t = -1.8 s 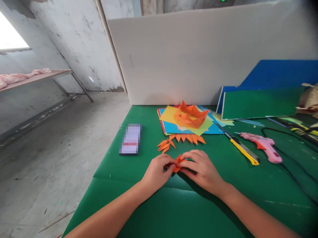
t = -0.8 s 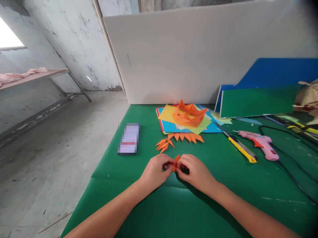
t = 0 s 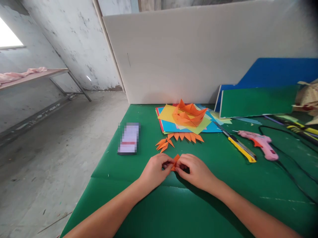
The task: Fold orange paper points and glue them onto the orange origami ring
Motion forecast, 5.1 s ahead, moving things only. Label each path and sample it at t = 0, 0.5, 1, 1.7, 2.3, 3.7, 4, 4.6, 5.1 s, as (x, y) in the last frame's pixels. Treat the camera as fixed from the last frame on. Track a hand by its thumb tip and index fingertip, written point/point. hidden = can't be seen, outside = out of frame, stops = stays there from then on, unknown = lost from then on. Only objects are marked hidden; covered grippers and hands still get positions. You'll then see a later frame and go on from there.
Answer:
small folded orange paper: (175, 163) (175, 162) (175, 162) (174, 165) (174, 165) (181, 167) (182, 171) (183, 174) (183, 173)
left hand: (171, 165)/(176, 165) (170, 168)/(176, 165) (170, 169)/(176, 167) (169, 178)/(173, 175) (165, 183)/(171, 173) (172, 185)/(176, 177) (171, 182)/(176, 177) (172, 178)/(177, 177) (172, 179)/(177, 177)
right hand: (177, 167)/(181, 172) (177, 167)/(182, 171) (177, 167)/(182, 171) (177, 167)/(182, 171) (177, 167)/(182, 170) (180, 163)/(176, 164) (181, 163)/(178, 165) (182, 165)/(178, 169) (183, 167)/(177, 169)

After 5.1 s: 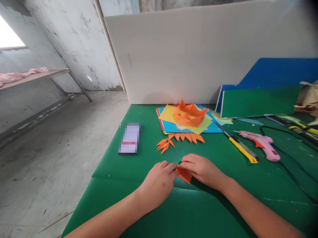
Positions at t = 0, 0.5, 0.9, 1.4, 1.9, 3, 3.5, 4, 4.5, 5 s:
right hand: (184, 167)/(178, 169) (185, 166)/(178, 169) (186, 167)/(176, 168) (190, 163)/(183, 168) (182, 166)/(183, 168) (182, 171)/(183, 175) (183, 171)/(183, 175) (183, 171)/(182, 175) (183, 171)/(184, 175) (189, 171)/(194, 177)

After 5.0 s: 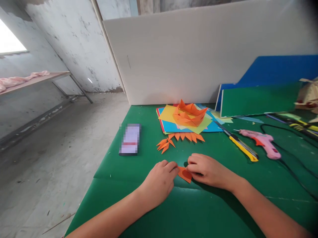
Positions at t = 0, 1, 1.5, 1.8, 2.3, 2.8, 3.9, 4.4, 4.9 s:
small folded orange paper: (185, 174) (181, 169) stops
left hand: (173, 178)/(180, 174) (172, 173)/(179, 173) (172, 176)/(180, 178) (172, 175)/(182, 177) (171, 175)/(178, 180) (172, 176)/(182, 179) (171, 178)/(181, 181) (173, 179)/(181, 178) (171, 177)/(180, 181)
right hand: (190, 170)/(194, 176) (185, 174)/(181, 174) (186, 170)/(183, 173) (183, 171)/(183, 174) (182, 168)/(184, 171) (182, 168)/(184, 171) (181, 167)/(183, 170) (181, 167)/(184, 170) (186, 164)/(185, 165)

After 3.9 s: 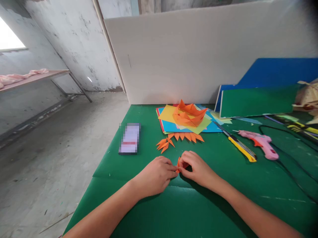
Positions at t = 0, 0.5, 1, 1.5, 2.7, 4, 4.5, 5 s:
left hand: (171, 177)/(180, 180) (172, 179)/(180, 178) (170, 176)/(179, 180) (173, 180)/(183, 179) (182, 188)/(187, 173) stops
right hand: (180, 167)/(183, 169) (180, 167)/(183, 170) (186, 164)/(184, 164) (191, 160)/(188, 166) (185, 159)/(179, 157) (182, 161)/(182, 166) (183, 164)/(179, 166) (183, 165)/(179, 168)

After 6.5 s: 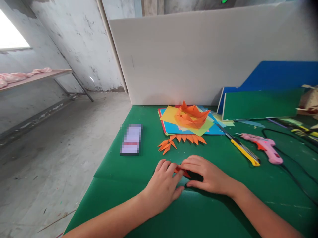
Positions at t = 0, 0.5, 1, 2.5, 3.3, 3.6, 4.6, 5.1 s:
left hand: (184, 188)/(184, 173) (170, 173)/(181, 169) (173, 170)/(182, 169) (180, 168)/(180, 169) (180, 169)/(178, 169) (180, 167)/(179, 169) (179, 168)/(178, 169) (177, 167)/(179, 170)
right hand: (186, 183)/(179, 170) (191, 163)/(181, 165) (190, 164)/(181, 166) (185, 175)/(182, 176) (185, 174)/(182, 176) (184, 174)/(181, 175) (183, 173)/(182, 176) (183, 171)/(184, 175)

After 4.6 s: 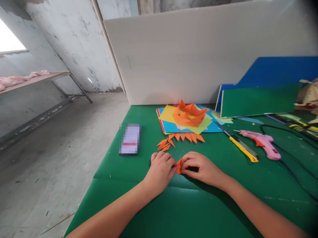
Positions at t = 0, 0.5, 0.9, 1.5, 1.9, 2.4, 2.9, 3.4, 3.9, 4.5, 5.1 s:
left hand: (178, 167)/(177, 168) (176, 166)/(177, 168) (177, 167)/(177, 168) (177, 169)/(176, 168) (180, 169)/(178, 169) (180, 169)/(178, 173) (178, 176)/(180, 173) (176, 178)/(181, 174) (175, 178)/(183, 170) stops
right hand: (182, 172)/(180, 174) (182, 169)/(183, 173) (182, 168)/(184, 171) (182, 168)/(185, 168) (181, 167)/(185, 168) (181, 167)/(180, 165) (181, 166)/(177, 163) (184, 168)/(176, 161) (185, 168)/(183, 165) (185, 163)/(180, 164) (183, 164)/(182, 167)

